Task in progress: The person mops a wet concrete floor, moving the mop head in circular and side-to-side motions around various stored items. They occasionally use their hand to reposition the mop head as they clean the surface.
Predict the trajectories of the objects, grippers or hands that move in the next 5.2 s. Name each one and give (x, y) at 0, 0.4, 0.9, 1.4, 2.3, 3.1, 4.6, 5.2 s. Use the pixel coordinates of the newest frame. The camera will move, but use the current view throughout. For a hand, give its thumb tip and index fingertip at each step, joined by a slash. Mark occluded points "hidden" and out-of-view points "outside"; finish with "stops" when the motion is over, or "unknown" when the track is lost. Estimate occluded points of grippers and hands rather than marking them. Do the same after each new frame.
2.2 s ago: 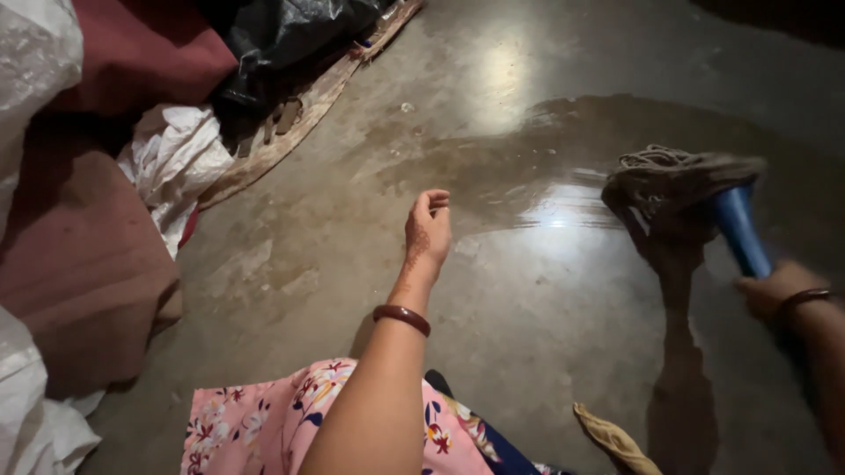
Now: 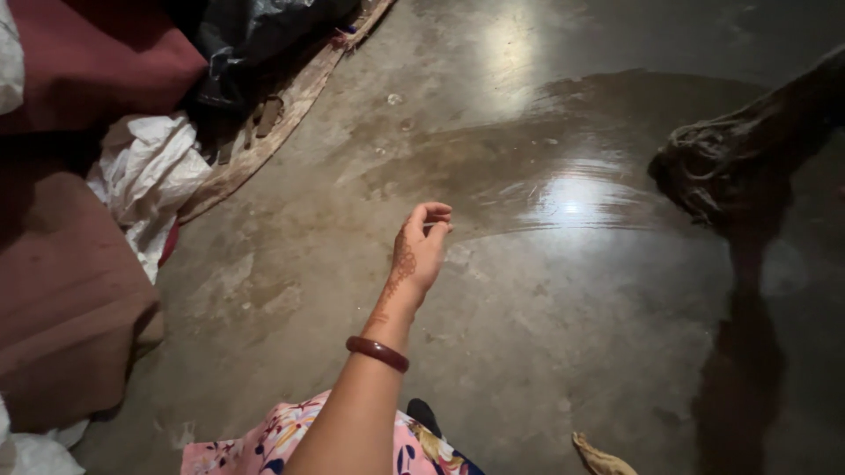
string mop with blue handle: hidden (746, 187) (460, 218) (656, 183) (490, 257) (565, 237) (594, 186) outside
left hand: (443, 224)/(447, 211) (436, 227)/(440, 215) (436, 228)/(438, 214) (443, 225)/(445, 214) (485, 226)/(491, 210) (679, 208)/(685, 191) (625, 230)/(632, 214) (629, 221)/(636, 208)

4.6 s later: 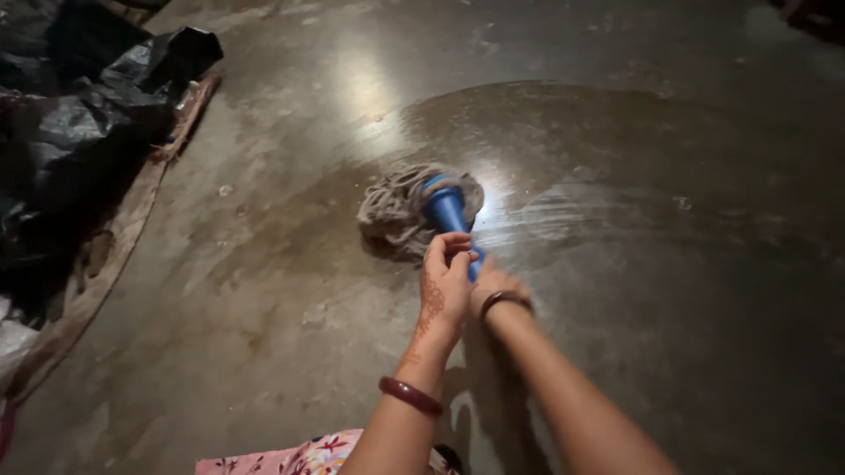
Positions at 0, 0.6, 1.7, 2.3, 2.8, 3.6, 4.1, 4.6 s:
string mop with blue handle: (449, 215) (781, 230) (757, 246) (423, 251) (692, 194) (464, 299) (496, 229) (433, 242)
left hand: (464, 254)/(467, 239) (467, 245)/(472, 232) (447, 244)/(451, 232) (460, 232)/(465, 221) (451, 234)/(457, 225) (452, 237)/(454, 231) (409, 242)/(413, 234) (339, 266)/(343, 254)
right hand: (471, 278)/(492, 265) (765, 294)/(811, 290) (742, 312)/(777, 310) (464, 318)/(494, 310) (682, 247)/(709, 249) (469, 346)/(499, 319) (501, 280)/(526, 270) (432, 308)/(466, 286)

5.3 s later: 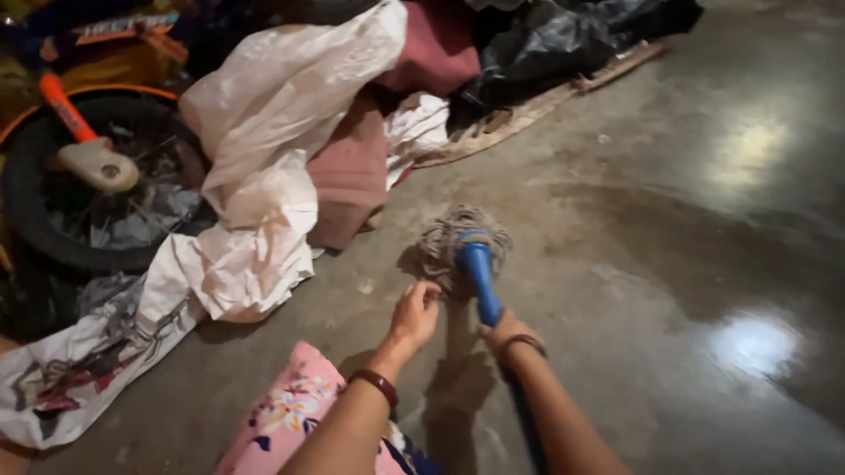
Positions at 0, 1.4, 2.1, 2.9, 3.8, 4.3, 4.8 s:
string mop with blue handle: (477, 264) (429, 233) (632, 266) (385, 277) (547, 278) (545, 282) (567, 282)
left hand: (431, 298)/(436, 286) (414, 256)/(410, 242) (417, 271)/(418, 264) (427, 266)/(427, 257) (459, 270)/(461, 263) (407, 290)/(409, 284) (485, 258)/(487, 254)
right hand: (478, 326)/(502, 315) (445, 284)/(461, 280) (633, 331)/(661, 332) (428, 337)/(450, 321) (565, 356)/(584, 342) (560, 341)/(583, 340) (588, 368)/(612, 355)

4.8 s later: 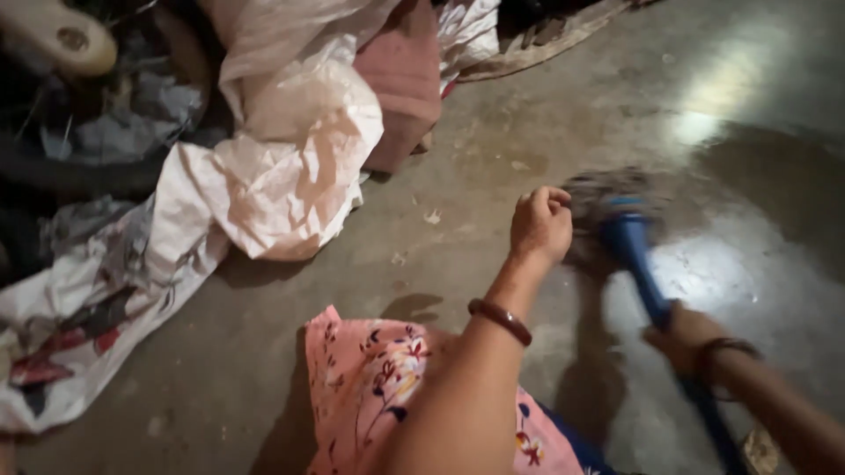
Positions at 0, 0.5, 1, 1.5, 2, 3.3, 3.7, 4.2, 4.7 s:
string mop with blue handle: (627, 241) (434, 239) (719, 217) (514, 259) (579, 279) (809, 284) (539, 249) (664, 189) (704, 236)
left hand: (553, 206)/(555, 201) (487, 214)/(491, 206) (429, 251)/(420, 224) (471, 259)/(465, 237) (430, 288)/(427, 269) (528, 237)/(526, 216) (526, 227)/(529, 210) (507, 223)/(509, 205) (536, 224)/(537, 206)
right hand: (643, 335)/(668, 323) (474, 295)/(483, 294) (708, 268)/(730, 290) (528, 338)/(551, 326) (582, 347)/(612, 345) (780, 332)/(806, 358) (545, 323)/(571, 309) (649, 242)/(671, 258) (685, 296)/(710, 306)

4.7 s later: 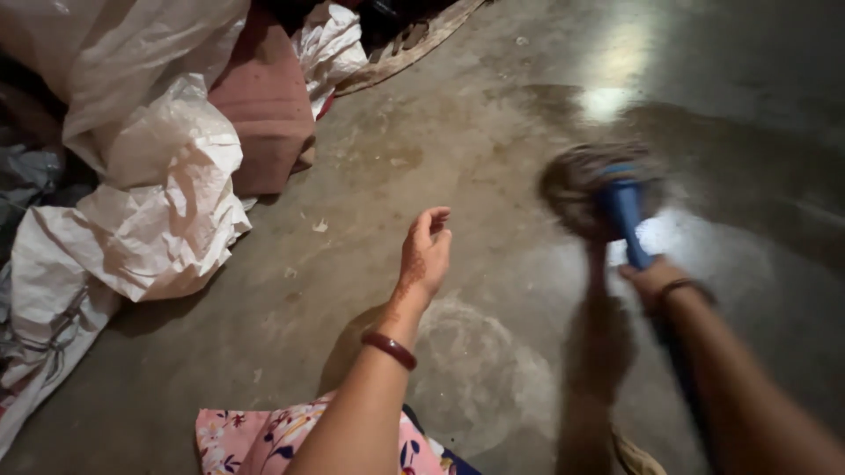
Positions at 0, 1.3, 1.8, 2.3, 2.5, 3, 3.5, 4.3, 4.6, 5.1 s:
string mop with blue handle: (622, 206) (550, 238) (604, 250) (565, 254) (542, 255) outside (634, 208) outside (680, 208) (707, 219)
left hand: (445, 231)/(444, 211) (478, 221)/(478, 206) (497, 239)/(499, 222) (636, 218)/(638, 199) (632, 217)/(634, 199) (587, 196)/(588, 182) (610, 191)/(612, 179) (606, 194)/(600, 172) (612, 194)/(610, 176) (567, 202)/(570, 189)
right hand: (615, 269)/(640, 274) (551, 314)/(578, 312) (600, 311)/(617, 317) (580, 333)/(602, 338) (562, 332)/(586, 320) outside (623, 274)/(650, 275) outside (666, 274)/(698, 278) (700, 284)/(726, 297)

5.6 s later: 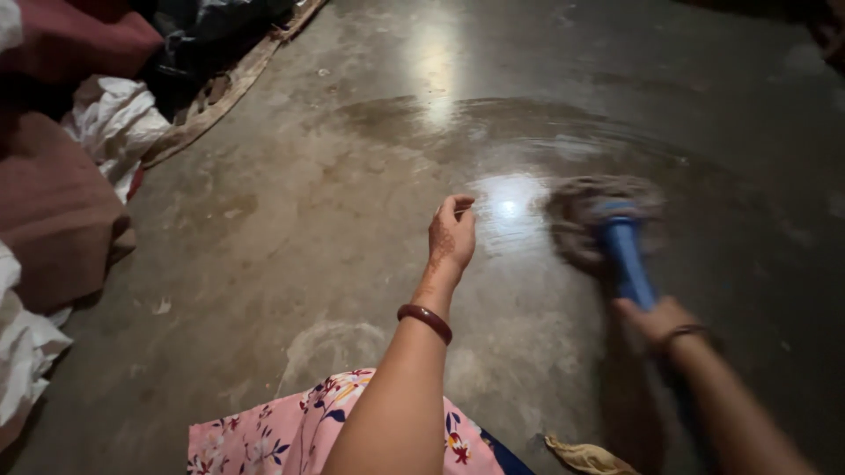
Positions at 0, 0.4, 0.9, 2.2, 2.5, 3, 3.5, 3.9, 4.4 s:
string mop with blue handle: (621, 243) (434, 267) (677, 204) (725, 199) (595, 227) (492, 244) (621, 248) (396, 250) (611, 162)
left hand: (467, 211)/(467, 199) (447, 221)/(448, 209) (437, 226)/(437, 212) (442, 213)/(441, 198) (445, 209)/(442, 193) (430, 236)/(428, 222) (448, 222)/(446, 210) (438, 219)/(435, 205) (419, 206)/(418, 192)
right hand: (620, 301)/(651, 316) (447, 317)/(479, 303) (666, 256)/(697, 270) (714, 242)/(737, 256) (594, 287)/(632, 290) (519, 311)/(543, 295) (618, 311)/(654, 321) (426, 322)/(458, 304) (608, 214)/(623, 226)

